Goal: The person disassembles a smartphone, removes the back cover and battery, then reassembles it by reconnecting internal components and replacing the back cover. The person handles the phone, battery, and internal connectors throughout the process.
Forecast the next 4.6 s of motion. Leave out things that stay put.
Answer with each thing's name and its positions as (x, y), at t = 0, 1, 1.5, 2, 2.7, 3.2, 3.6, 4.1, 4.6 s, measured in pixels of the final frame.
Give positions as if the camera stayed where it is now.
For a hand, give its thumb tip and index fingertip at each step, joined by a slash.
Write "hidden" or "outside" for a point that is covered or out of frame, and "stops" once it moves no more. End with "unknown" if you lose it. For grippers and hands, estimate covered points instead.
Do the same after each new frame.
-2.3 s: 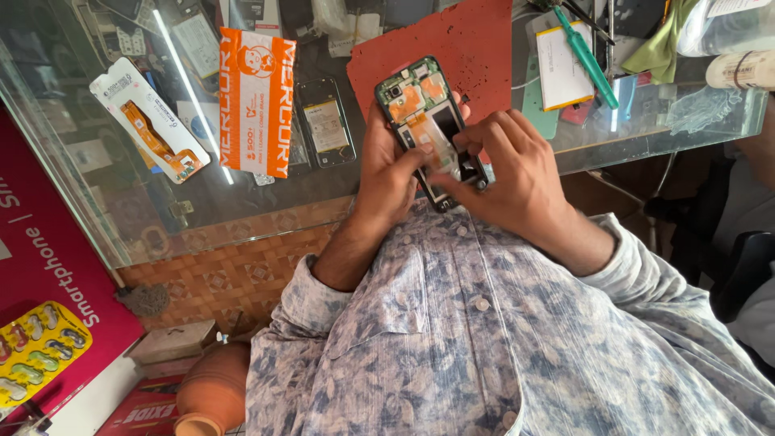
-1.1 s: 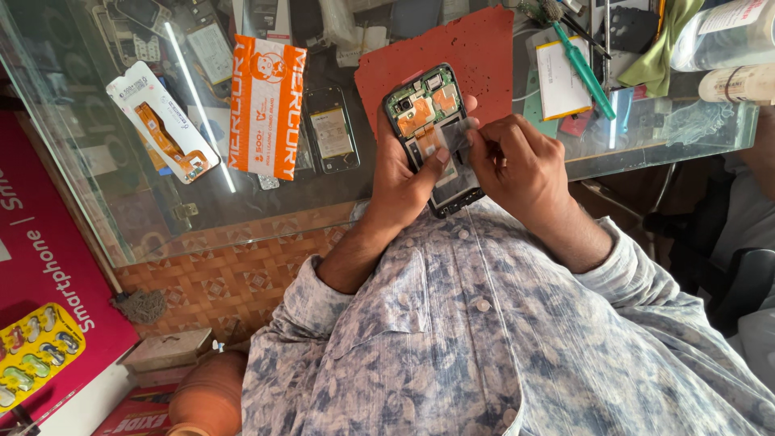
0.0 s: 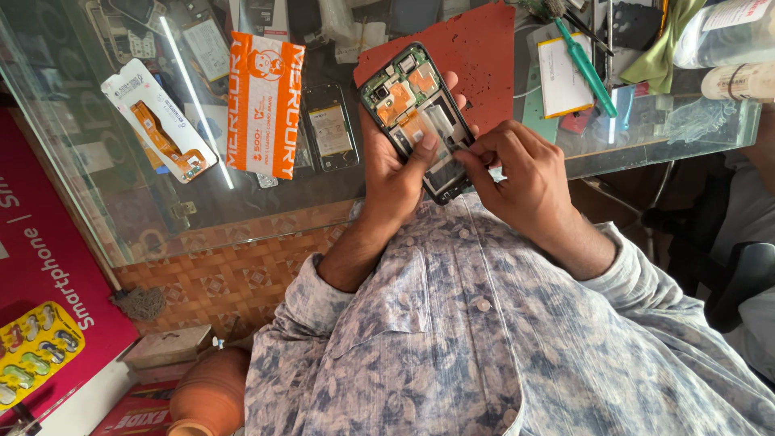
opened smartphone: (423, 122) (424, 127) (423, 134) (414, 128) (370, 140) (330, 199) (377, 151) (444, 106) (449, 95)
white phone battery with yellow edges: (567, 75) (567, 75) (567, 75) (567, 75) (567, 75) (567, 75) (567, 75) (645, 37) (677, 61)
green-handled brush: (585, 67) (585, 67) (585, 67) (585, 67) (585, 67) (585, 67) (585, 67) (585, 67) outside
left hand: (434, 132)/(397, 76) (442, 132)/(399, 80) (445, 126)/(417, 89) (439, 118)/(420, 90) (380, 121)/(352, 97) (338, 186)/(303, 159) (389, 144)/(368, 114) (387, 82)/(439, 41) (387, 66)/(455, 30)
right hand: (462, 154)/(483, 153) (468, 143)/(478, 136) (475, 134)/(486, 128) (454, 129)/(474, 118) (409, 175)/(430, 147) (372, 199)/(384, 193) (468, 114)/(483, 100) (560, 99)/(624, 44) (622, 81)/(614, 67)

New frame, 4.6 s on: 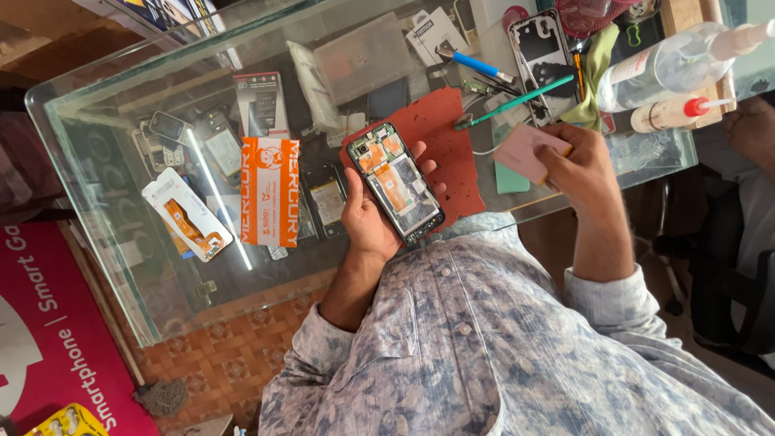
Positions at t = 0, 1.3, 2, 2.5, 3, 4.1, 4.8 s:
opened smartphone: (395, 183) (378, 173) (380, 171) (391, 184) (423, 197) (430, 199) (283, 289)
white phone battery with yellow edges: (530, 154) (432, 188) (362, 189) (357, 208) (376, 219) (402, 221) (280, 286)
green-handled brush: (518, 102) (501, 109) stops
left hand: (342, 170)/(392, 136) (331, 173)/(362, 130) (351, 179)/(379, 131) (391, 180)/(388, 148) (428, 205)/(424, 180) (432, 208)/(428, 181) (240, 308)/(262, 261)
right hand: (539, 150)/(533, 138) (470, 183)/(476, 162) (413, 210)/(405, 182) (432, 207)/(422, 179) (440, 187)/(445, 172) (440, 189)/(434, 169) (330, 324)/(299, 294)

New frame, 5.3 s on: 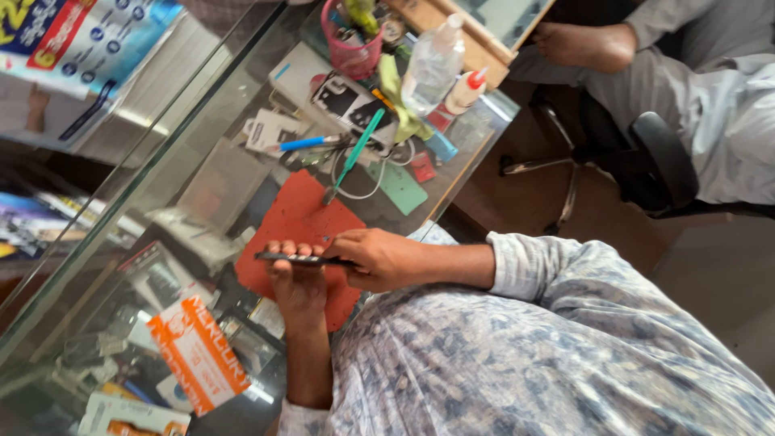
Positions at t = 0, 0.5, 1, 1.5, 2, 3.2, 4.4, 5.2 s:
opened smartphone: (305, 259) (407, 185) (421, 175) (437, 183) (439, 160) (439, 164) stops
left hand: (282, 265)/(280, 249) (391, 163)/(392, 161) (411, 148)/(410, 148) (432, 154)/(433, 155) (433, 127)/(436, 131) (434, 132)/(438, 139) stops
right hand: (348, 276)/(326, 257) (426, 181)/(424, 184) (442, 172)/(439, 173) (460, 181)/(457, 184) (465, 159)/(460, 158) (463, 164)/(458, 164) stops

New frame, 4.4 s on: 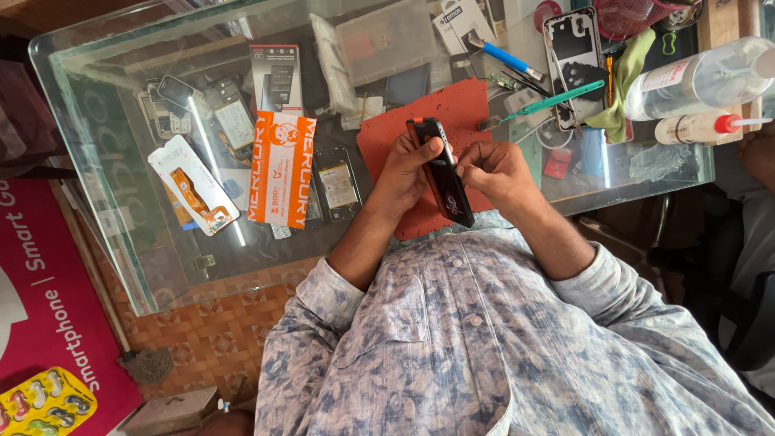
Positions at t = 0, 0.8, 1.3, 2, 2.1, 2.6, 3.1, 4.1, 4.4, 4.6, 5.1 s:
left hand: (436, 141)/(439, 143) (438, 142)/(439, 144) (438, 142)/(440, 146) (436, 142)/(440, 146) (436, 142)/(439, 146) (436, 142)/(439, 146) (435, 140)/(440, 143) (420, 167)/(391, 109) (420, 176)/(394, 116) (422, 177)/(397, 117) (413, 150)/(377, 101)
right hand: (462, 173)/(461, 172) (464, 174)/(462, 173) (464, 173)/(461, 173) (463, 173)/(460, 173) (463, 173)/(460, 173) (463, 173)/(460, 172) (464, 170)/(460, 172) (459, 238)/(466, 149) (463, 238)/(469, 154) (464, 238)/(472, 154) (486, 210)/(475, 150)

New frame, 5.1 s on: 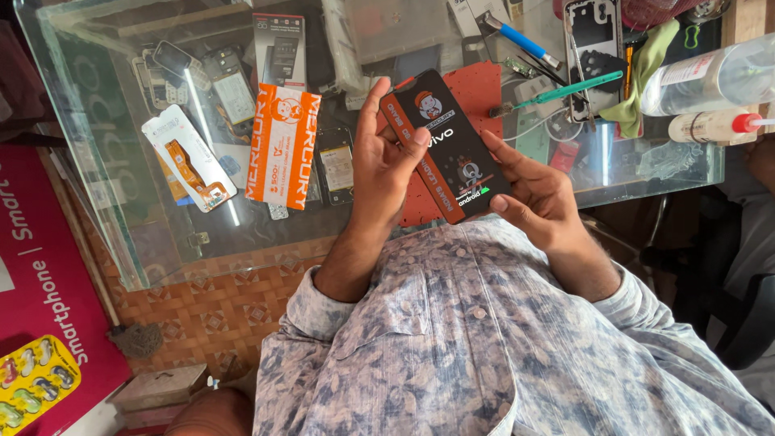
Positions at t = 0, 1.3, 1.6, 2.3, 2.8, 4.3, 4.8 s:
opened smartphone: (444, 148) (432, 168) (432, 172) (440, 177) (442, 179) (411, 181) (445, 165)
white phone battery with yellow edges: hidden hidden hidden hidden hidden (430, 183) (458, 159)
left hand: (422, 132)/(387, 79) (418, 141)/(408, 129) (414, 150)/(409, 138) (413, 162)/(417, 133) (413, 171)/(419, 139) (441, 188)/(400, 134) (310, 177)/(413, 164)
right hand: (495, 199)/(487, 136) (471, 210)/(475, 190) (469, 213)/(477, 192) (472, 205)/(474, 193) (473, 209)/(475, 196) (474, 196)/(468, 178) (500, 148)/(491, 130)

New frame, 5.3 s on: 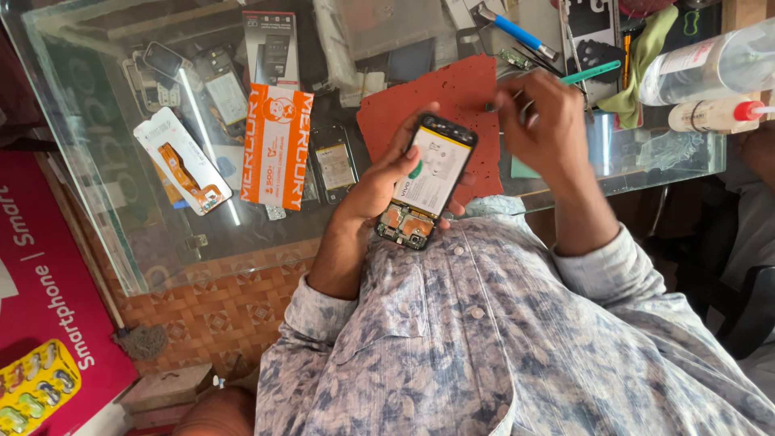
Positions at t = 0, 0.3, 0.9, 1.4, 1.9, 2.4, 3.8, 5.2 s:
opened smartphone: (427, 182) (412, 182) (417, 183) (434, 196) (434, 200) (443, 210) (456, 211) (461, 210)
white phone battery with yellow edges: (432, 172) (415, 170) (420, 172) (442, 188) (442, 195) (451, 209) (459, 217) (467, 215)
small circuit board: hidden hidden (536, 184) (454, 141) (451, 147) (470, 168) (483, 177) (481, 175)
left hand: (412, 149)/(433, 107) (392, 147)/(410, 106) (402, 146)/(416, 105) (431, 159)/(447, 120) (428, 148)/(454, 130) (451, 170)/(464, 158) (462, 177)/(474, 174) (471, 186)/(473, 172)
right hand: (501, 101)/(499, 97) (523, 71)/(527, 58) (558, 177)/(547, 174) (475, 167)/(474, 145) (473, 165)/(471, 148) (488, 181)/(496, 149) (483, 190)/(500, 164) (491, 182)/(507, 170)

